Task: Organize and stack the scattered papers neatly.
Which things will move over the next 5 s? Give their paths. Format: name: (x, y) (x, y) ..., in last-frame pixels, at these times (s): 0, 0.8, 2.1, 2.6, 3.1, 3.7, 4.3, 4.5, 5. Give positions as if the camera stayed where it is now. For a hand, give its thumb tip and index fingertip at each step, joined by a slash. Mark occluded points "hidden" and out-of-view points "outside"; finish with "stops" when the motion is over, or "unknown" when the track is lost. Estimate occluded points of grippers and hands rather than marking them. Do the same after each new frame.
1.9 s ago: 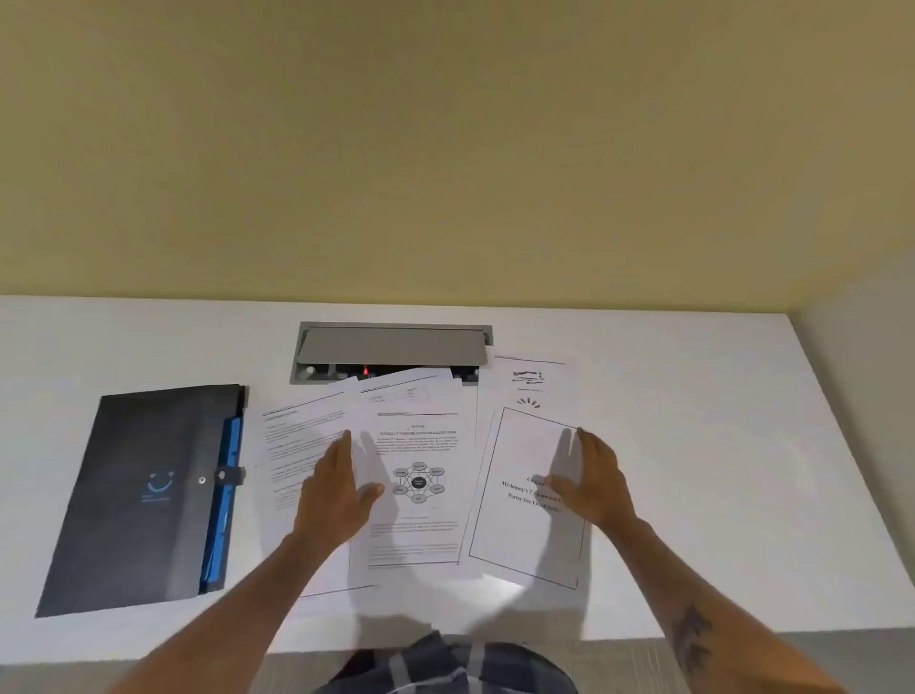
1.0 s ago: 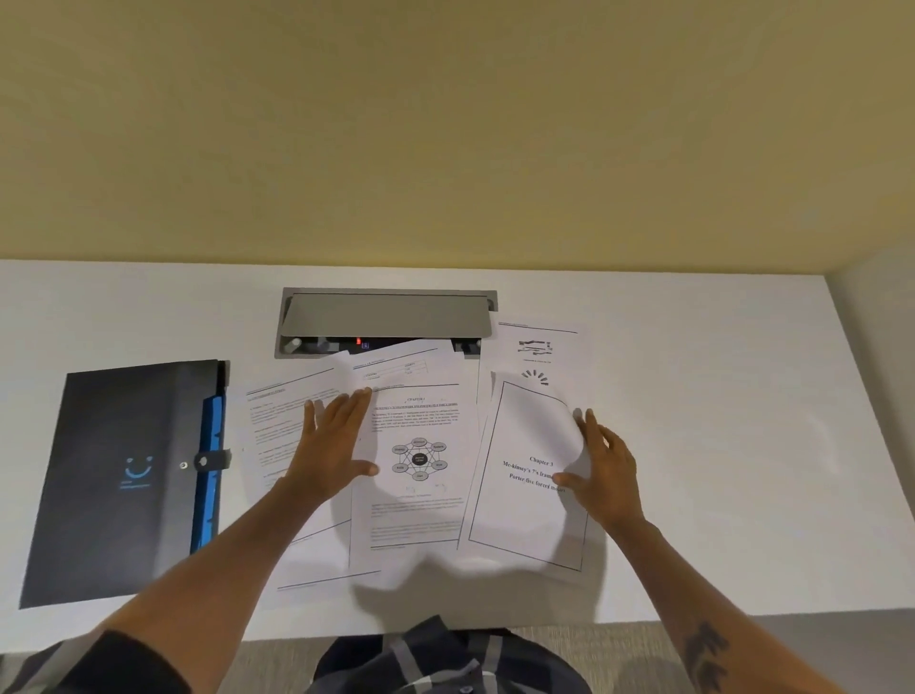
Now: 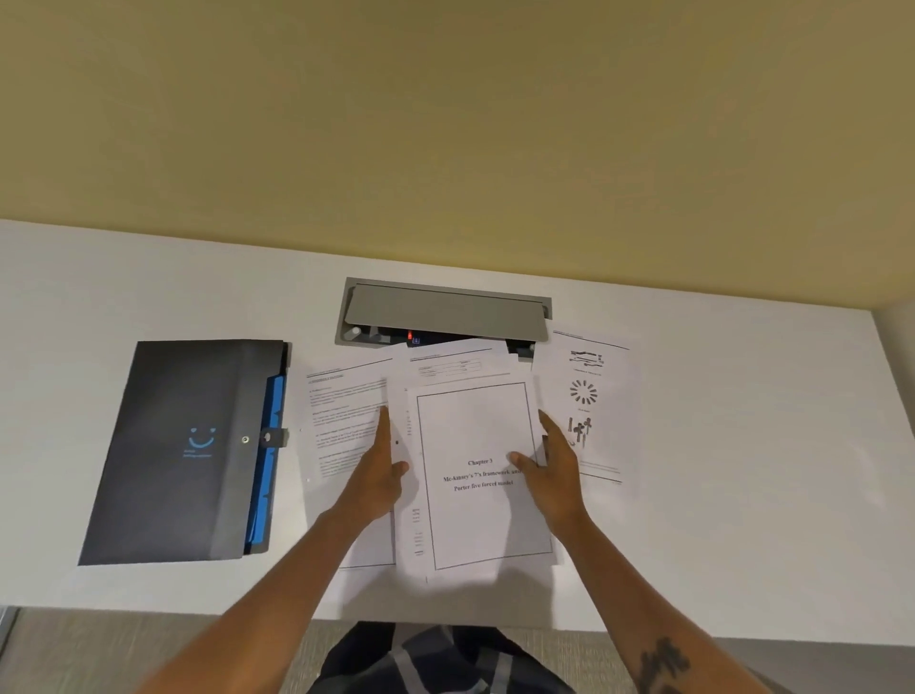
paper stack with bordered chapter title page: (479, 474) (441, 491) (450, 499) (444, 508) (374, 527) (338, 537) (357, 527) (386, 530) (396, 549)
sheet with three black illustrations: (583, 403) (582, 407) (599, 457) hidden hidden hidden hidden hidden hidden
sheet with printed table: hidden hidden hidden (448, 399) (448, 399) (420, 439) (434, 439) (466, 460) (418, 491)
left hand: (407, 464)/(384, 403) (392, 477)/(387, 465) (396, 491)/(385, 469) (385, 503)/(385, 509) (320, 539)/(319, 525) (281, 558)/(283, 538) (300, 539)/(295, 512) (329, 535)/(328, 507) (353, 533)/(337, 506)
right hand: (512, 456)/(539, 417) (583, 408)/(620, 359) (645, 443)/(641, 436) (502, 473)/(481, 470) (431, 445)/(431, 441) (424, 411)/(427, 337) (468, 357)/(460, 360) (463, 360)/(459, 370) (407, 414)/(408, 423)

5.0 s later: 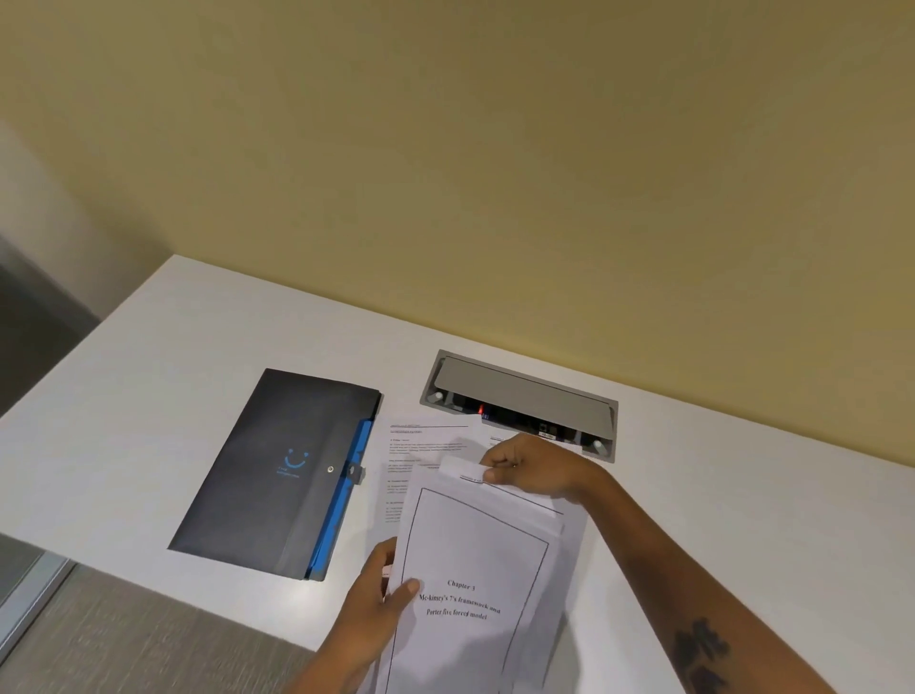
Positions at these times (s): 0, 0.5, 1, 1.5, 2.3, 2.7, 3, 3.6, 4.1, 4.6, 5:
paper stack with bordered chapter title page: (462, 594) (441, 615) (386, 600) (391, 588) (403, 549) (454, 552) (440, 586) (386, 608) (336, 604) (339, 589) (366, 572)
sheet with printed table: (529, 512) (489, 529) hidden hidden hidden hidden hidden hidden hidden hidden hidden
printed text sheet with lists: (503, 434) (503, 434) (513, 508) (525, 513) (623, 534) (607, 559) (597, 663) hidden hidden hidden hidden
printed text sheet with paragraphs: (422, 446) (422, 446) (422, 446) (422, 446) (422, 446) (422, 446) (422, 446) (422, 446) (435, 493) (436, 487) (463, 490)
left hand: (427, 566)/(414, 540) (399, 570)/(390, 559) (353, 577)/(362, 567) (346, 568)/(353, 562) (367, 519)/(381, 498) (388, 507)/(410, 495) (377, 541)/(369, 566) (329, 610)/(331, 598) (278, 638)/(276, 621) (280, 616)/(276, 599) (310, 585)/(309, 565)
right hand: (486, 472)/(484, 481) (444, 496)/(440, 500) (537, 516)/(567, 447) (543, 522)/(567, 470) (659, 528)/(664, 548) (580, 519)/(572, 505) (515, 544)/(502, 535) (483, 522)/(489, 514) (438, 474)/(489, 411) (451, 467)/(476, 420) (489, 460)/(487, 452)

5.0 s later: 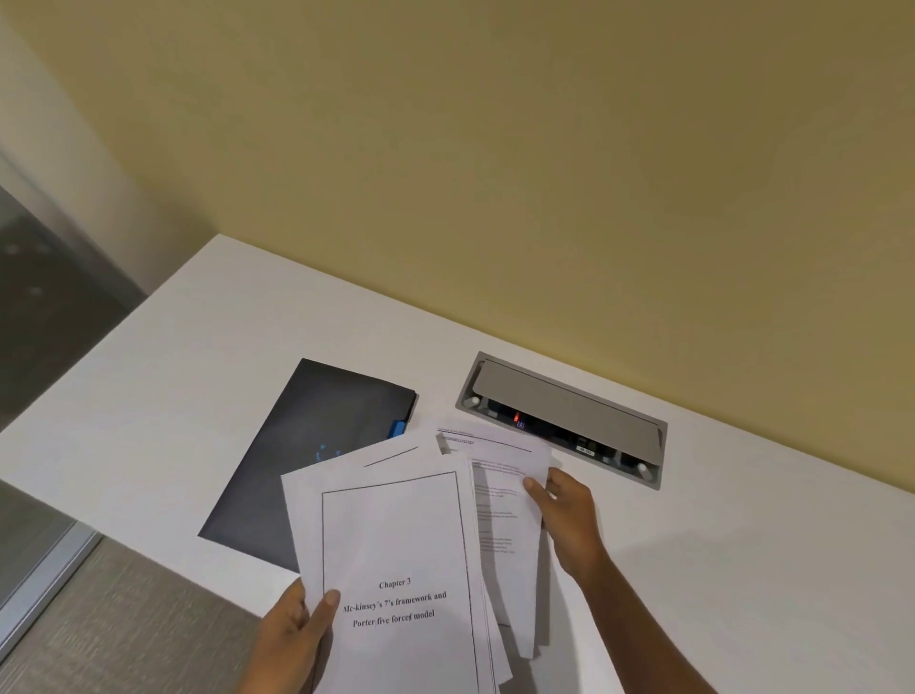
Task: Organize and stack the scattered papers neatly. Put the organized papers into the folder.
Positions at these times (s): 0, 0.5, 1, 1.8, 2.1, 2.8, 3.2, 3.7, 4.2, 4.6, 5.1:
paper stack with bordered chapter title page: (395, 590) (448, 610) (397, 613) (419, 603) (457, 601) (542, 555) (568, 546) (558, 539) (563, 560) (560, 570) (565, 543)
sheet with grey pictures: hidden (521, 486) (494, 530) (521, 539) (562, 619) hidden hidden hidden hidden hidden hidden
left hand: (337, 598)/(338, 577) (389, 607)/(391, 596) (338, 639)/(341, 619) (360, 623)/(365, 605) (393, 606)/(389, 579) (483, 549)/(471, 513) (515, 548)/(501, 505) (510, 543)/(485, 496) (523, 555)/(491, 495) (509, 549)/(510, 514) (514, 526)/(507, 497)
right hand: (528, 480)/(526, 470) (507, 579)/(493, 558) (486, 542)/(534, 474) (519, 555)/(519, 540) (531, 577)/(522, 561) (587, 573)/(598, 541) (602, 579)/(633, 548) (592, 579)/(618, 551) (580, 581)/(622, 553) (590, 588)/(621, 565) (611, 563)/(626, 551)

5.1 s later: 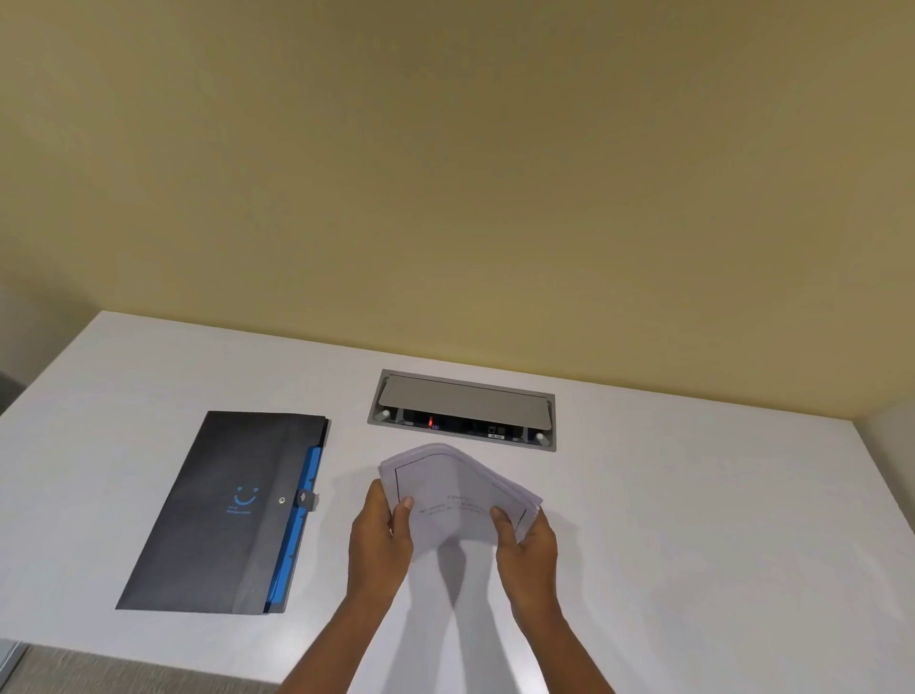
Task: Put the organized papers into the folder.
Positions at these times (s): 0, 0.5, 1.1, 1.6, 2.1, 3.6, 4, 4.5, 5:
black folder with blue smiley: (232, 507) (232, 507) (232, 507) (232, 507) (230, 501) (392, 525) (394, 517) (406, 521) (410, 526)
paper stack with bordered chapter title page: (456, 501) (461, 509) (467, 509) (441, 532) (467, 570) (487, 508) (469, 532) (452, 519) (446, 513)
left hand: (411, 498)/(401, 476) (424, 521)/(421, 497) (420, 525)/(419, 510) (381, 518)/(376, 500) (288, 578)/(247, 538) (395, 575)/(393, 520) (411, 569)/(407, 523) (448, 527)/(415, 523) (413, 539)/(436, 556)
right hand: (497, 507)/(505, 493) (488, 519)/(496, 503) (493, 525)/(499, 509) (481, 537)/(477, 530) (498, 586)/(495, 573) (519, 514)/(518, 499) (499, 525)/(500, 510) (456, 504)/(470, 484) (433, 527)/(446, 512)

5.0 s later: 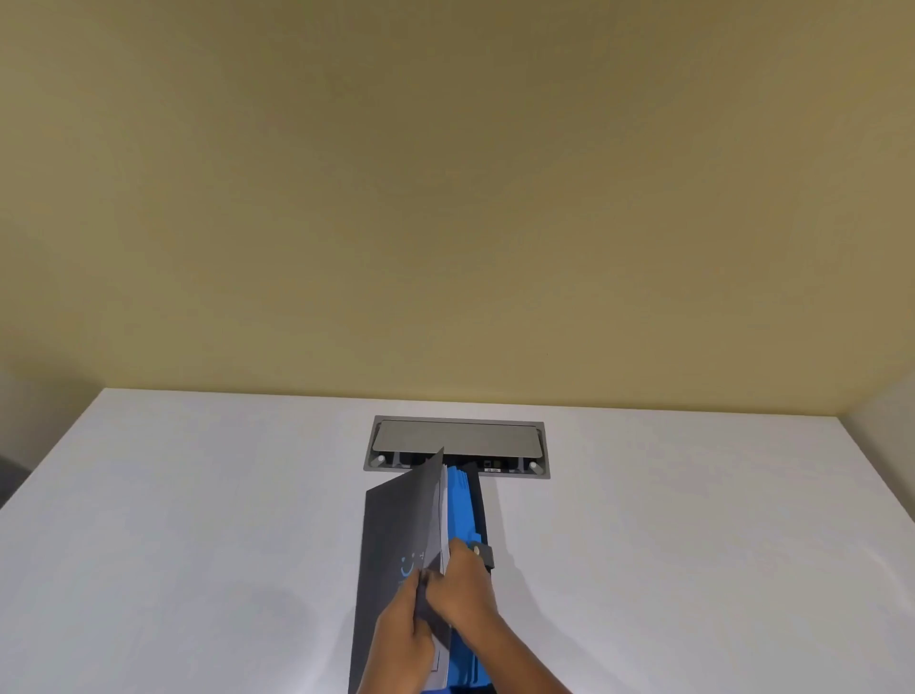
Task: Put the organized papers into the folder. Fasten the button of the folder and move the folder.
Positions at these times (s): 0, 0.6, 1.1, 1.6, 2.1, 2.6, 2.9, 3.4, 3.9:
black folder with blue smiley: (405, 565) (413, 591) (411, 588) (407, 586) (404, 582) (405, 582) (396, 580) (314, 565) (270, 504)
left hand: (409, 578)/(432, 593) (469, 642)/(451, 591) (435, 667)/(416, 598) (434, 669)/(416, 599) (423, 648)/(404, 585) (324, 626)/(328, 607) (330, 611)/(336, 600) (249, 598)/(262, 590) (219, 536)/(228, 546)
right hand: (430, 566)/(442, 549) (508, 610)/(501, 601) (478, 592)/(480, 589) (468, 588)/(470, 579) (467, 589)/(469, 583) (483, 627)/(493, 614) (474, 624)/(477, 614) (388, 605)/(386, 596) (332, 528)/(338, 520)

